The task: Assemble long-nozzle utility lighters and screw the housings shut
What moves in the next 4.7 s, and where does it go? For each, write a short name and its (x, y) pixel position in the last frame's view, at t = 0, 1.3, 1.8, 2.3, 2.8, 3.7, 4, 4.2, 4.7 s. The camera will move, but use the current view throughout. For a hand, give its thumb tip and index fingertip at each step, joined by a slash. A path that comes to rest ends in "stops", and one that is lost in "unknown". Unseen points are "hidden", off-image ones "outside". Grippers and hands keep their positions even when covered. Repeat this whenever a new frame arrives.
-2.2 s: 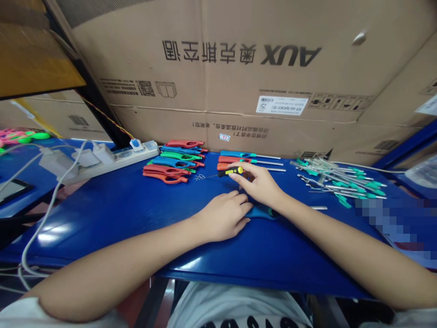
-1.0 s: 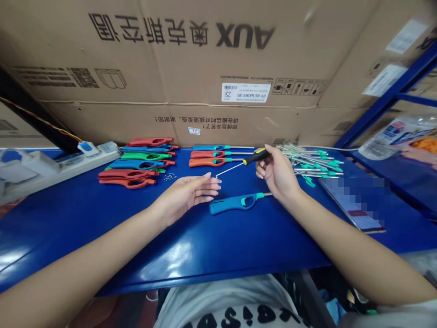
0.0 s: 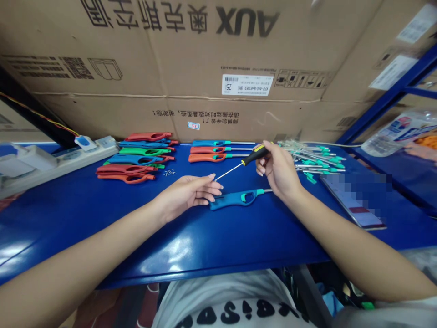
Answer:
black and yellow screwdriver: (247, 159) (249, 166) (249, 166) (250, 165) (250, 170) (248, 175) (248, 170) (245, 173) (241, 181)
blue utility lighter: (240, 198) (240, 198) (240, 198) (240, 199) (240, 198) (235, 199) (237, 199) (238, 204) (236, 208)
tiny screw: (214, 180) (221, 193) (221, 192) (222, 192) (228, 203) (229, 208) (222, 200) (221, 202) hidden
left hand: (218, 174)/(220, 187) (226, 197)/(225, 198) (224, 196)/(224, 196) (224, 196)/(224, 196) (230, 207)/(229, 209) (233, 213)/(234, 214) (225, 213)/(231, 194) (228, 216)/(235, 201) (229, 220)/(238, 208)
right hand: (263, 140)/(260, 151) (263, 141)/(256, 152) (262, 141)/(259, 154) (261, 141)/(258, 153) (249, 158)/(248, 143) (241, 189)/(248, 145) (242, 178)/(256, 138) (239, 182)/(250, 142) (236, 192)/(241, 153)

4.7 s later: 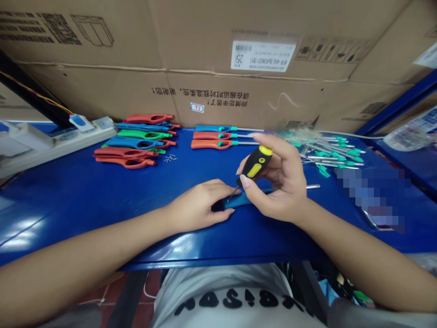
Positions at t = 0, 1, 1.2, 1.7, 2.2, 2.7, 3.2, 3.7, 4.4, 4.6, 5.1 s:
black and yellow screwdriver: (251, 170) (247, 179) (245, 173) (239, 173) (241, 170) (249, 174) (236, 166) (246, 170) (250, 169) (242, 167) (249, 164)
blue utility lighter: (240, 200) (238, 201) (238, 201) (240, 202) (244, 201) (246, 201) (252, 200) stops
right hand: (243, 183)/(255, 137) (240, 193)/(250, 152) (240, 188)/(247, 142) (236, 188)/(233, 141) (241, 180)/(230, 145) (237, 181)/(228, 148) (244, 156)/(224, 131) (244, 169)/(231, 150) (243, 174)/(227, 148) (252, 160)/(227, 137) (243, 165)/(228, 145)

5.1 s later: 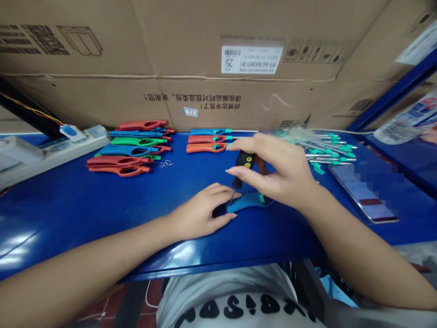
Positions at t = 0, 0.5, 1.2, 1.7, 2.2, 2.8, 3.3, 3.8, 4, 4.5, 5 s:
black and yellow screwdriver: (242, 168) (234, 172) (232, 174) (238, 172) (238, 179) (240, 176) (237, 177) (239, 181) (235, 178) (239, 175) (243, 176)
right hand: (237, 169)/(221, 149) (244, 167)/(218, 146) (240, 166)/(216, 152) (231, 177)/(219, 157) (234, 182)/(217, 161) (234, 180)/(222, 162) (247, 173)/(222, 159) (239, 184)/(226, 174) (241, 179)/(219, 166) (247, 167)/(224, 151) (236, 175)/(224, 164)

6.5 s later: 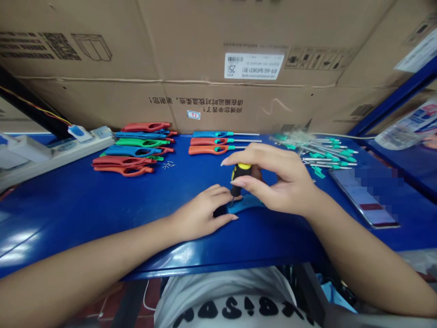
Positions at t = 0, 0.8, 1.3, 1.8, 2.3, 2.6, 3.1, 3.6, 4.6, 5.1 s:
black and yellow screwdriver: hidden hidden hidden hidden (289, 140) (307, 130) (303, 138) (305, 137) (281, 154) (279, 153)
blue utility lighter: (250, 202) (246, 206) (244, 205) (247, 203) (242, 197) (221, 133) (222, 132) (220, 131) (216, 130) (216, 130)
red lighter housing half: (147, 127) (147, 127) (147, 127) (147, 127) (147, 127) (147, 127) (147, 127) (147, 127) (159, 120) (162, 98)
left hand: (239, 219)/(246, 201) (238, 217)/(243, 205) (239, 217)/(243, 206) (233, 214)/(241, 200) (227, 202)/(234, 192) (215, 146)/(216, 141) (212, 132)/(216, 131) (209, 132)/(210, 131) (162, 131)/(156, 125) (169, 113)/(165, 117)
right hand: (238, 178)/(224, 167) (238, 187)/(217, 177) (238, 191)/(218, 184) (244, 178)/(229, 171) (288, 133)/(278, 134) (303, 127)/(294, 129) (292, 134)/(284, 135) (287, 137)/(280, 138) (280, 167)/(273, 162) (277, 167)/(269, 161)

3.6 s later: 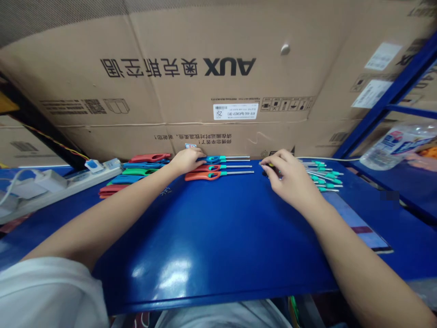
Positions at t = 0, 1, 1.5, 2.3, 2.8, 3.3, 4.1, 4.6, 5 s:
black and yellow screwdriver: (269, 169) (262, 180) (262, 180) (258, 184) stops
red lighter housing half: (150, 158) (160, 157) (161, 145) (222, 207) (220, 204) (226, 223) (225, 223) (223, 220) (212, 216)
red lighter housing half: hidden hidden hidden (223, 213) (223, 211) (222, 205) (224, 204) (221, 203) (213, 201)
metal lighter nozzle with wire: hidden hidden hidden hidden hidden hidden hidden (298, 169) (266, 166)
left hand: (205, 161)/(206, 159) (164, 161)/(159, 157) (169, 148)/(166, 151) (209, 219)/(211, 195) (208, 213)/(210, 198) (207, 212)/(211, 203) (216, 235)/(221, 222) (210, 227)/(215, 221) (204, 221)/(207, 212)
right hand: (265, 166)/(261, 167) (268, 191)/(262, 186) (265, 191)/(259, 185) (239, 215)/(241, 211) (239, 211)/(244, 206) (239, 208)/(248, 208) (296, 183)/(295, 181) (295, 172)/(296, 172) (263, 170)/(265, 171)

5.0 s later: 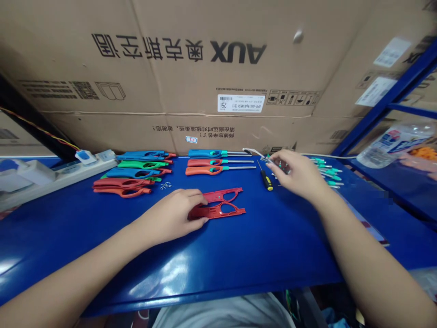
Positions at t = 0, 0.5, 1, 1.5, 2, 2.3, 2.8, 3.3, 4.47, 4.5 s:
red lighter housing half: (217, 211) (203, 217) stops
metal lighter nozzle with wire: (272, 161) (229, 207) (227, 209) (225, 210) (227, 209) (227, 210) (227, 210) (228, 210) (226, 215) (226, 215)
left hand: (208, 216)/(211, 207) (218, 213)/(223, 201) (218, 214)/(221, 208) (217, 214)/(221, 211) (216, 213)/(219, 213) (218, 216)/(220, 213) (217, 215)/(218, 216) (219, 216)/(221, 209) (221, 221)/(221, 219) (221, 222)/(221, 220)
right hand: (269, 166)/(270, 167) (232, 212)/(226, 207) (231, 216)/(226, 211) (231, 214)/(227, 210) (232, 214)/(229, 208) (232, 214)/(230, 209) (232, 214)/(230, 210) (237, 210)/(232, 207) (237, 214)/(230, 214) (236, 214)/(230, 214)

